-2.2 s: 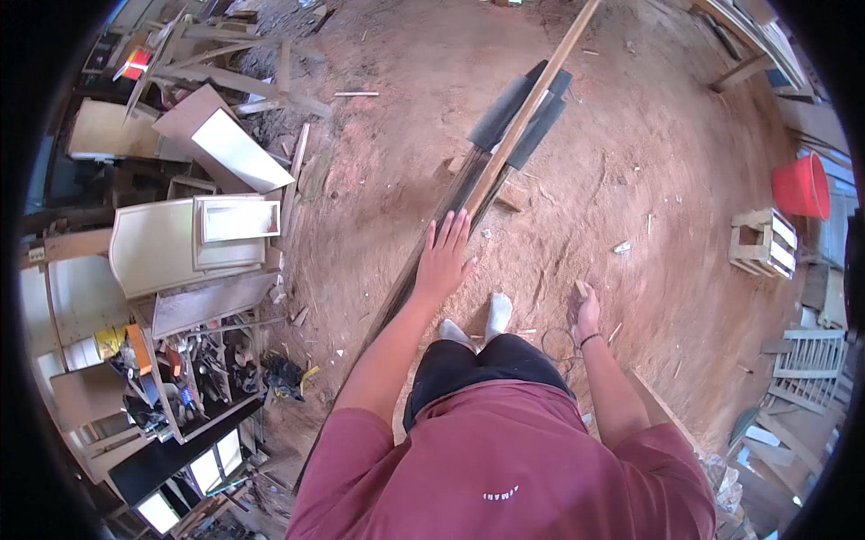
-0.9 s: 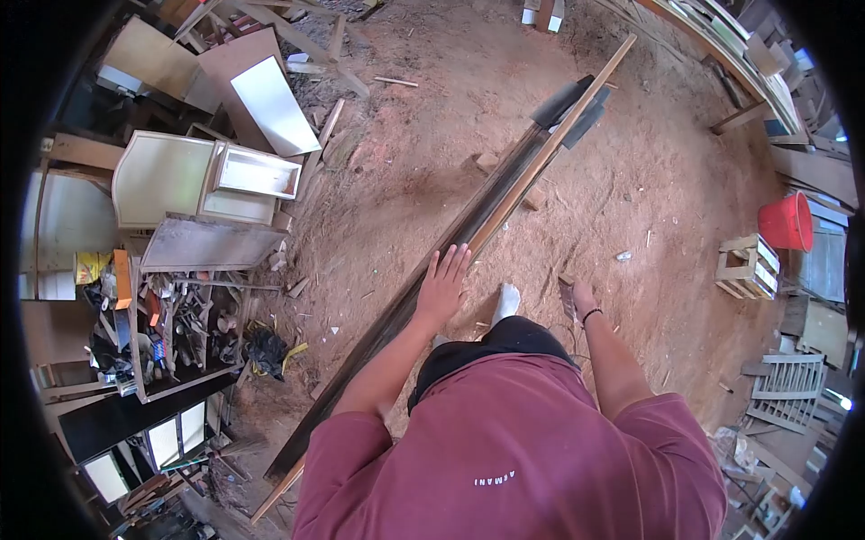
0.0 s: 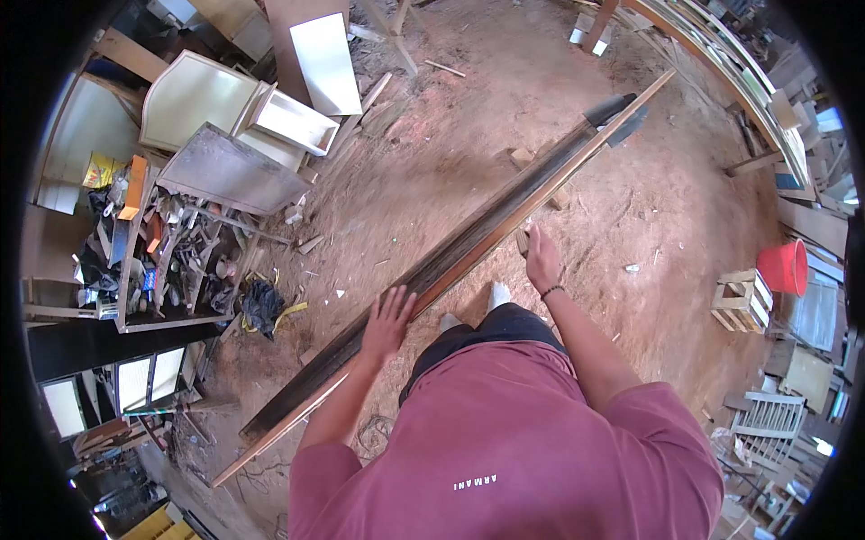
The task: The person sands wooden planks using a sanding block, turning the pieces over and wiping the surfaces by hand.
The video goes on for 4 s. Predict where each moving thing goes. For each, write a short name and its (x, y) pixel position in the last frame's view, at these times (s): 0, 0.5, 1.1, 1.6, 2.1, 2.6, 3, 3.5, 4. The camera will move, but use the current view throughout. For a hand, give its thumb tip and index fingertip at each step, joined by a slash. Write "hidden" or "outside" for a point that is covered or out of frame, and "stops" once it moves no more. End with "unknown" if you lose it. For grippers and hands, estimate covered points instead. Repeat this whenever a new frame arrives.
sanding block: (523, 242) (504, 203) (509, 203) (439, 293) (424, 286) (421, 291) (448, 258) (461, 245) (485, 224)
long light-brown wooden plank: (466, 263) (464, 263) (472, 256) (466, 263) (460, 268) (455, 273) (481, 248) (447, 279) (455, 270)
left hand: (406, 326)/(412, 294) (395, 339)/(389, 321) (394, 341)/(388, 322) (394, 342)/(388, 324) (394, 340)/(388, 323) (393, 341)/(387, 324) (394, 338)/(388, 322) (395, 341)/(387, 323) (427, 306)/(419, 293)
right hand: (532, 230)/(528, 239) (493, 202)/(513, 194) (511, 220)/(513, 182) (440, 309)/(444, 283) (421, 303)/(430, 274) (420, 307)/(427, 280) (447, 271)/(455, 251) (457, 260)/(468, 234) (474, 238)/(489, 216)

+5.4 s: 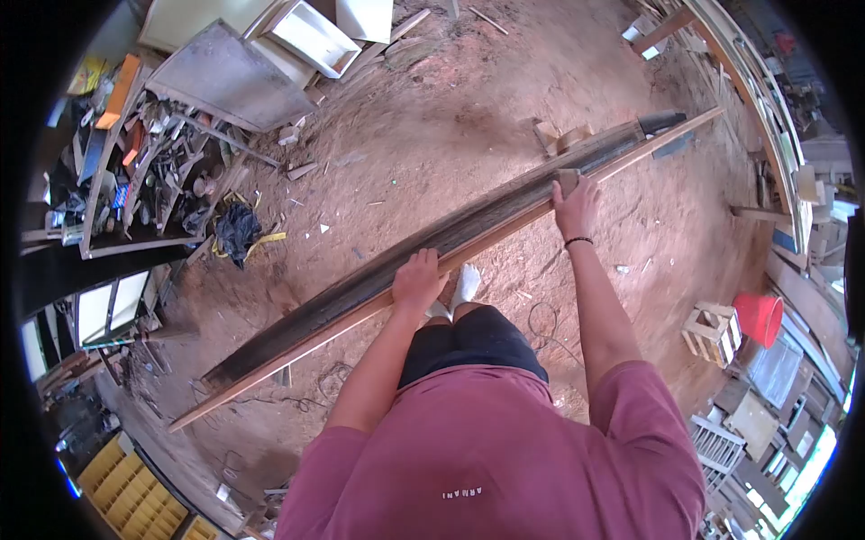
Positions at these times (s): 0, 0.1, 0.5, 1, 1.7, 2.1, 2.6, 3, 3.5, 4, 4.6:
sanding block: (566, 182) (530, 202) (582, 176) (588, 167) (630, 146) (589, 174) (485, 229) (391, 283) (432, 251) (454, 249) (379, 292)
long light-brown wooden plank: (487, 239) (489, 238) (503, 230) (514, 223) (491, 236) (484, 241) (455, 258) (444, 265) (414, 281) (426, 276) (441, 267)
left hand: (448, 275)/(435, 257) (447, 272)/(435, 254) (444, 274)/(436, 256) (447, 270)/(436, 258) (442, 274)/(433, 258) (444, 275)/(436, 257) (442, 276)/(435, 257) (354, 329)/(344, 305) (351, 329)/(345, 315) stops
right hand: (546, 184)/(571, 180) (516, 206)/(542, 194) (579, 174)/(588, 171) (580, 164)/(592, 170) (618, 142)/(640, 143) (576, 173)/(600, 167) (474, 237)/(502, 216) (381, 296)/(404, 268) (417, 262)/(436, 253) (437, 253)/(459, 238) (371, 305)/(388, 287)

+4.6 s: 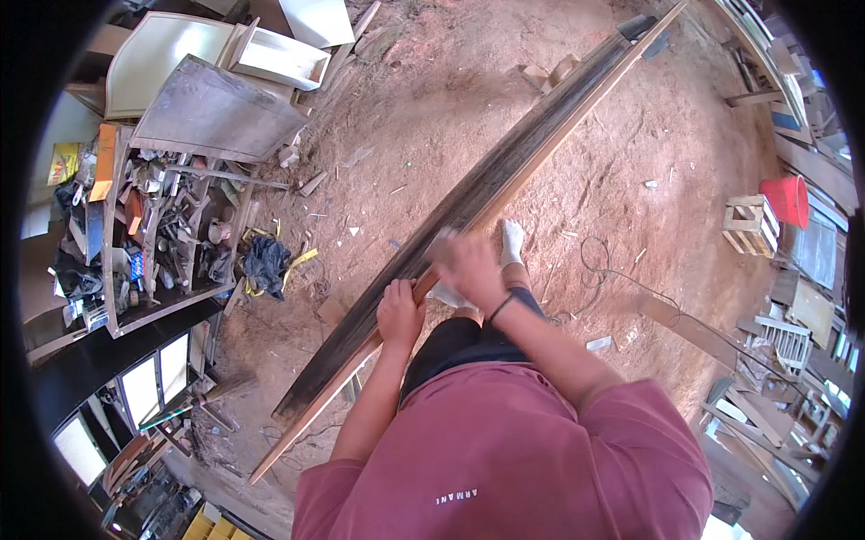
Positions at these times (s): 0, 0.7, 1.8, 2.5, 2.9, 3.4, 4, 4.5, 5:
sanding block: (443, 247) (508, 177) (551, 130) (644, 157) (643, 254) (627, 169) (453, 249) (455, 240) (405, 287)
long light-brown wooden plank: (496, 205) (493, 208) (531, 163) (518, 146) (518, 146) (518, 146) (518, 146) (449, 252) (447, 254)
left hand: (421, 297)/(412, 286) (423, 297)/(411, 285) (421, 294)/(409, 267) (560, 174)/(563, 131) (597, 132)/(600, 92) (495, 238)/(501, 192) (354, 371)/(355, 345) (342, 389)/(330, 378) (341, 388)/(329, 379)
right hand: (439, 263)/(451, 238) (495, 186)/(513, 168) (540, 140)/(564, 118) (638, 155)/(649, 161) (641, 248)/(651, 254) (619, 164)/(632, 165) (445, 261)/(462, 235) (445, 246)/(453, 230) (403, 307)/(406, 290)

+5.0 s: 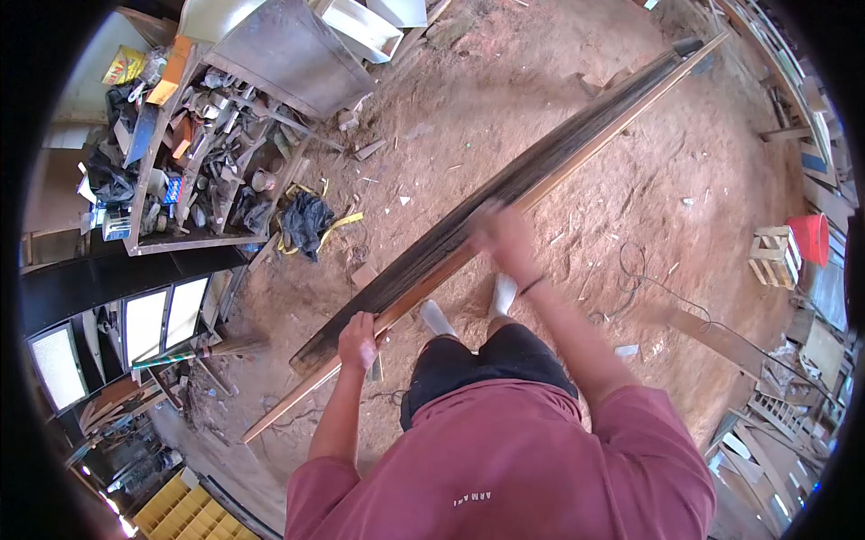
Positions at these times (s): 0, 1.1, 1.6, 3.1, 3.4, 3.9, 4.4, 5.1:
sanding block: (484, 220) (484, 218) (496, 204) (538, 180) (449, 269) (494, 230) (613, 165) (561, 191)
long light-brown wooden plank: (522, 204) (503, 242) (508, 234) (527, 211) (542, 195) (547, 187) (536, 204) (536, 204)
left hand: (385, 331)/(374, 318) (384, 330)/(373, 322) (382, 328)/(374, 323) (383, 331)/(374, 320) (382, 331)/(373, 319) (378, 337)/(371, 319) (456, 284)/(464, 249) (485, 255)/(502, 217)
right hand: (478, 239)/(483, 224) (469, 229)/(488, 213) (480, 209)/(505, 201) (539, 198)/(521, 179) (464, 276)/(440, 265) (507, 239)/(487, 223) (610, 179)/(618, 152) (567, 205)/(565, 171)

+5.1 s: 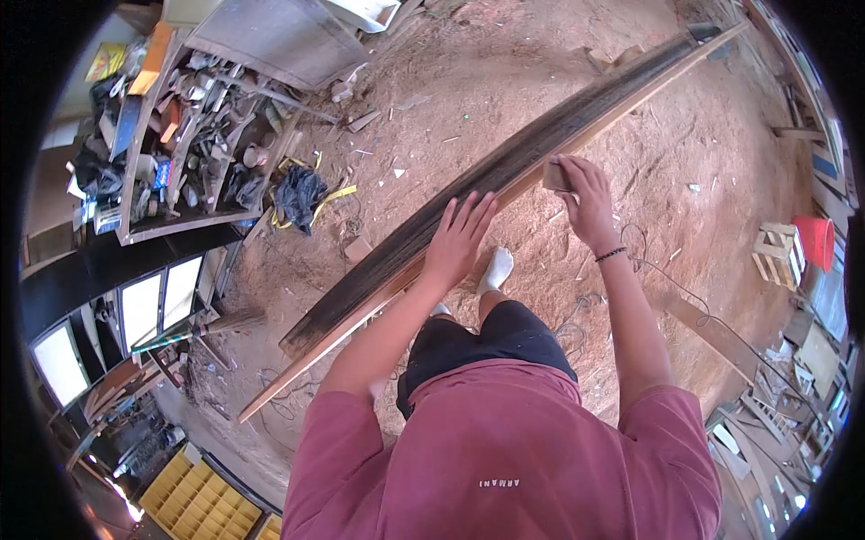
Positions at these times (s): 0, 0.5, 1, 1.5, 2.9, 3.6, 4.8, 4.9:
sanding block: (557, 177) (411, 259) (360, 305) (347, 324) (305, 360) (305, 364) (353, 318) (335, 331)
long light-brown wooden plank: (534, 175) (534, 175) (488, 218) (468, 222) (464, 230) (463, 225) (475, 226) (459, 237)
left hand: (474, 241)/(492, 202) (336, 345)/(341, 319) (306, 374)/(294, 358) stops
right hand: (563, 192)/(563, 156) (428, 271)/(406, 244) (371, 316)/(354, 297) (362, 330)/(339, 320) (318, 367)/(300, 356) (314, 367)/(302, 361) (369, 328)/(346, 311) (349, 341)/(327, 325)

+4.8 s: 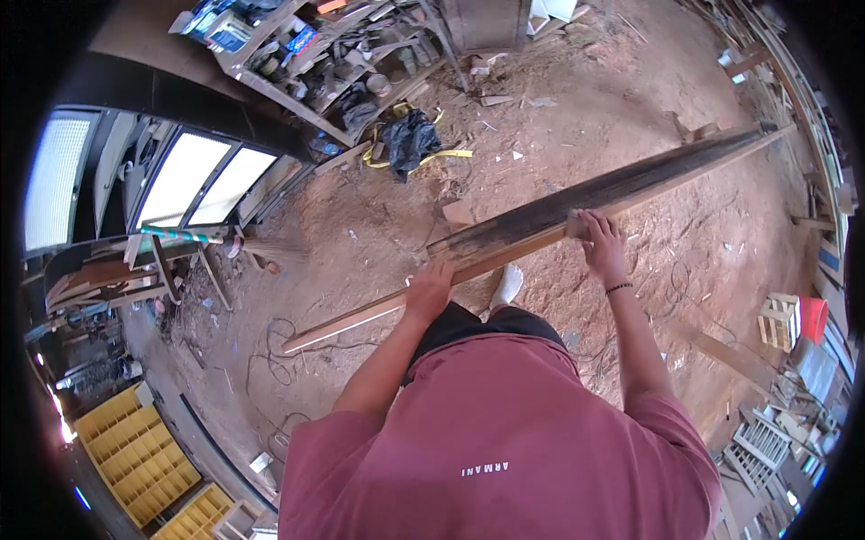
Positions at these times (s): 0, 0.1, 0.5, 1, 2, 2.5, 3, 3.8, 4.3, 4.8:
sanding block: (577, 225) (544, 237) (541, 237) (514, 247) (614, 260) (600, 288) (608, 274) (624, 287) (607, 219) (523, 247)
long light-brown wooden plank: (615, 209) (598, 215) (604, 215) (593, 219) (624, 200) (624, 200) (624, 200) (624, 200) (624, 200) (598, 213)
left hand: (451, 286)/(445, 272) (451, 286)/(445, 272) (447, 283)/(447, 267) (429, 294)/(424, 280) (477, 282)/(502, 257) (560, 260)/(587, 226) (567, 258)/(594, 224) (602, 230)/(626, 210) (490, 272)/(524, 254) (397, 311)/(396, 283)
right hand: (586, 241)/(581, 215) (552, 252)/(541, 227) (540, 257)/(537, 231) (519, 263)/(512, 239) (603, 258)/(622, 249) (601, 286)/(604, 280) (610, 270)/(610, 265) (630, 281)/(625, 277) (594, 223)/(618, 214) (506, 255)/(539, 243)

